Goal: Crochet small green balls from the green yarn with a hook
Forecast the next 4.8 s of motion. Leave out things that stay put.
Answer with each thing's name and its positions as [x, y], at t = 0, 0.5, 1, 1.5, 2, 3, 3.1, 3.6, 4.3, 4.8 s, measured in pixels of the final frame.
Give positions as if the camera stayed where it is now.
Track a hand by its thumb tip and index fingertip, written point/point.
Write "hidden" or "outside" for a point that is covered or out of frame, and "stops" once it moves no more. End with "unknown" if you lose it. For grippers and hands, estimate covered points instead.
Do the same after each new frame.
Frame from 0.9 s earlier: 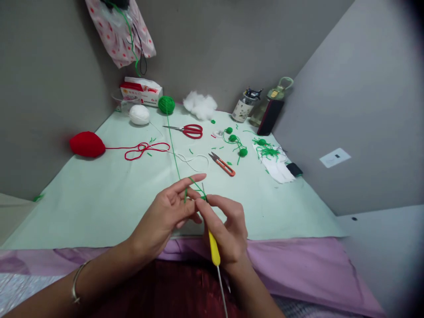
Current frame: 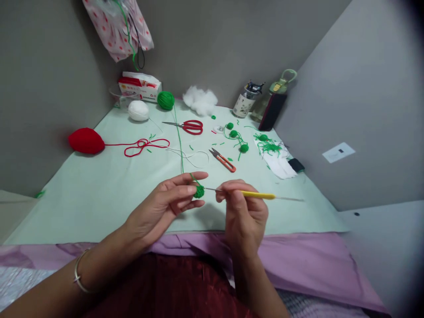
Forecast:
yellow-handled crochet hook: [255, 195] [250, 190] [255, 203] [253, 210] [249, 190] [252, 210] [255, 198] [255, 202] [230, 226] [251, 195]
right hand: [228, 191]/[219, 190] [230, 189]/[219, 191] [228, 196]/[217, 195] [222, 198]/[213, 192] [231, 191]/[219, 192] [222, 197]/[214, 191] [226, 193]/[218, 190] [224, 197]/[213, 193] [210, 202]/[202, 194] [224, 189]/[215, 189]

